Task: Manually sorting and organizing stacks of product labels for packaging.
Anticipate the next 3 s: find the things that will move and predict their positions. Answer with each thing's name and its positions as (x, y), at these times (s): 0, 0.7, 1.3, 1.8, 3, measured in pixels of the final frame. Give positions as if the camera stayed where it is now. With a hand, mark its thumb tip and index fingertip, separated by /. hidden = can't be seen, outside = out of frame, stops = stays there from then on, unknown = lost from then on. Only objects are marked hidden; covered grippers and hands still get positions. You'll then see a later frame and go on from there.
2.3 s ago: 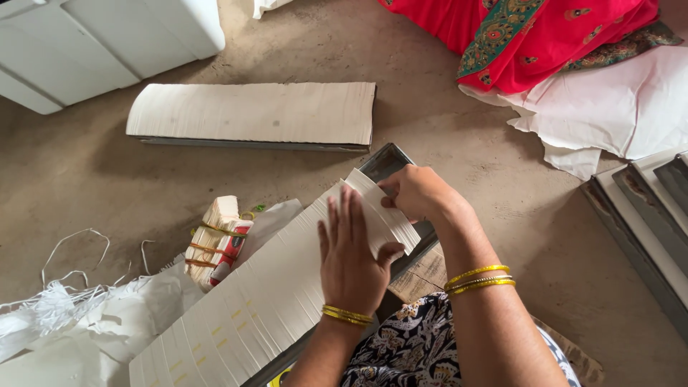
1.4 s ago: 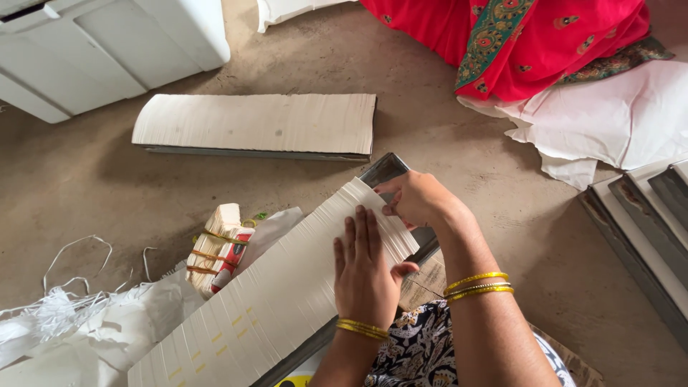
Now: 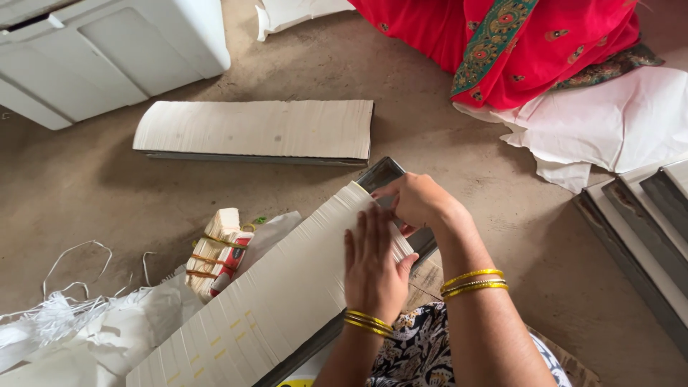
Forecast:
left hand: (420, 256)/(381, 210) (383, 234)/(344, 195) (387, 245)/(350, 205) (397, 264)/(383, 219) (376, 263)/(369, 227)

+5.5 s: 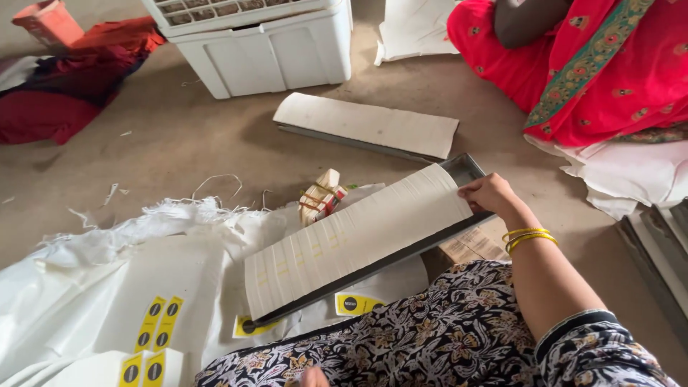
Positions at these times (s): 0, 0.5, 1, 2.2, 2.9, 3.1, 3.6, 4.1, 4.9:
long row of white-edged paper labels: (358, 239) (354, 242) (338, 250) (335, 255) (337, 253) (340, 253) (333, 266) (339, 261) (346, 259)
left hand: (341, 359)/(343, 381) (420, 264)/(421, 264) (468, 197)/(447, 164) (452, 182)/(435, 158) (457, 221)/(453, 181) (461, 209)/(445, 175) (455, 192)/(438, 170) (444, 203)/(430, 178) (411, 214)/(393, 189)
right hand: (460, 193)/(461, 190) (461, 198)/(455, 185) (460, 197)/(446, 189) (454, 203)/(449, 200) (455, 196)/(447, 197) (457, 200)/(446, 197) (452, 207)/(437, 187) (458, 210)/(442, 188) (463, 202)/(449, 187)

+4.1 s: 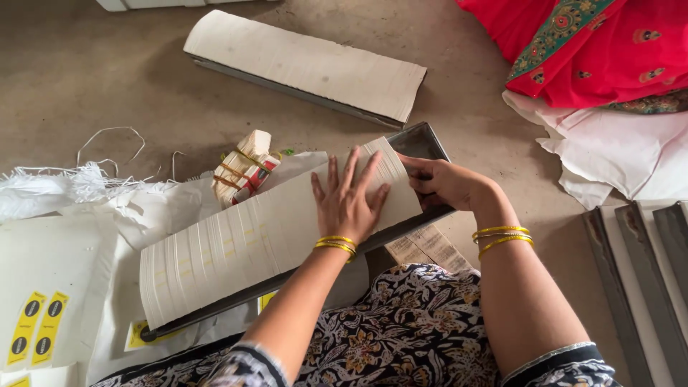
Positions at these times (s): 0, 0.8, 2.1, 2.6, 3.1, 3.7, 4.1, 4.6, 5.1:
long row of white-edged paper labels: (279, 230) (285, 227) (292, 219) stops
stack of yellow Nescafe labels: hidden hidden outside outside (76, 386) outside outside outside outside
left hand: (391, 183)/(376, 148) (349, 196)/(326, 163) outside outside outside outside outside outside outside

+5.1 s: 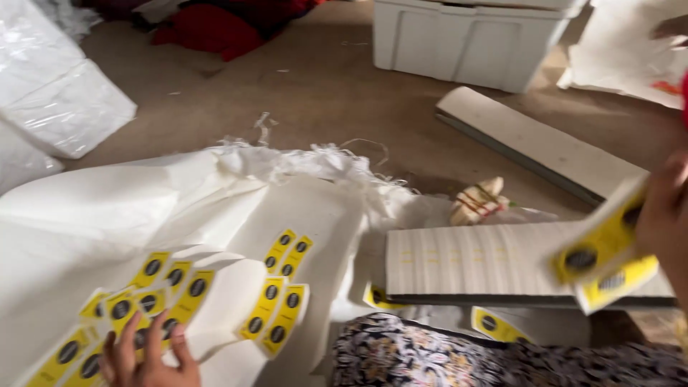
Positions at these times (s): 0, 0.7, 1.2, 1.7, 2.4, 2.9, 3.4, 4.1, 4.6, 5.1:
stack of yellow Nescafe labels: (372, 306) (597, 346) (554, 339) (525, 356) outside outside outside outside outside outside
left hand: (189, 327)/(173, 312) (582, 340)/(576, 342) (560, 356)/(533, 325) (506, 341)/(502, 342) outside outside outside outside outside outside

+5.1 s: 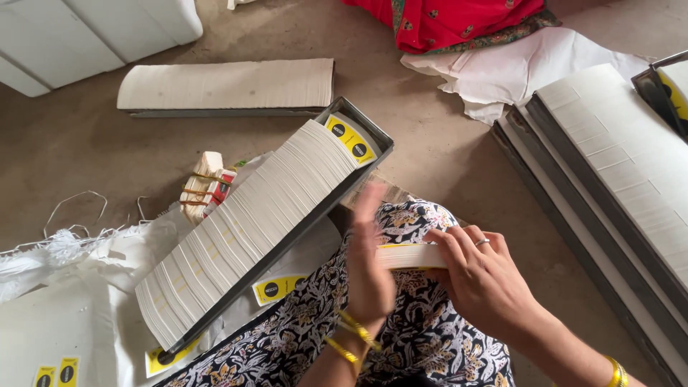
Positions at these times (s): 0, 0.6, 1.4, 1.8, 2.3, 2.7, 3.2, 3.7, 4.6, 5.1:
long row of white-edged paper labels: (247, 228) (247, 228) (247, 228) (247, 228) (247, 228) (247, 228) (247, 228) (259, 196) (261, 189) (254, 191)
stack of yellow Nescafe labels: (421, 256) (427, 258) (413, 31) (415, 49) (405, 59) (348, 98) (348, 132) (345, 130) hidden hidden
left hand: (362, 225)/(373, 186) (407, 270)/(409, 242) (340, 112)/(343, 103) (329, 113)/(329, 110) (323, 120)/(329, 109) (313, 111)/(315, 119) (309, 115)/(294, 98) (366, 149)/(331, 117) (369, 146)/(331, 111) (354, 133)/(322, 104)
right hand: (435, 273)/(430, 231) (436, 278)/(429, 238) (421, 42)/(435, 28) (423, 50)/(435, 41) (412, 60)/(423, 49) (353, 99)/(360, 87) (348, 127)/(352, 121) (352, 126)/(337, 114) (362, 124)/(337, 111) (356, 129)/(337, 112)

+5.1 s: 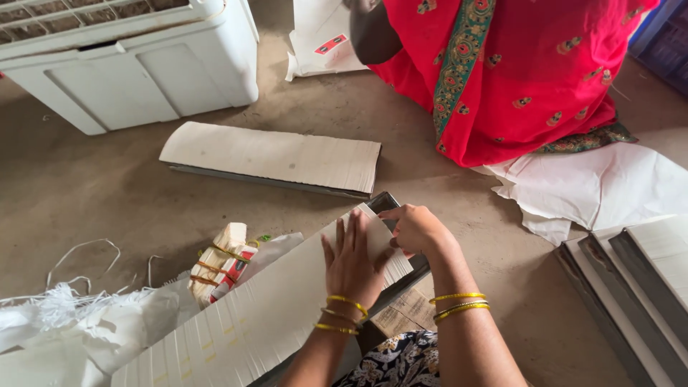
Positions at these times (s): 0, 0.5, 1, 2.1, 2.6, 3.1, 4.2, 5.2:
long row of white-edged paper labels: (263, 312) (256, 320) (254, 322) (302, 281) stops
left hand: (397, 254)/(362, 213) (393, 283)/(361, 238) (328, 335)/(302, 294) outside outside outside outside outside
right hand: (398, 242)/(377, 216) (390, 243)/(373, 222) (389, 244)/(380, 230) unknown

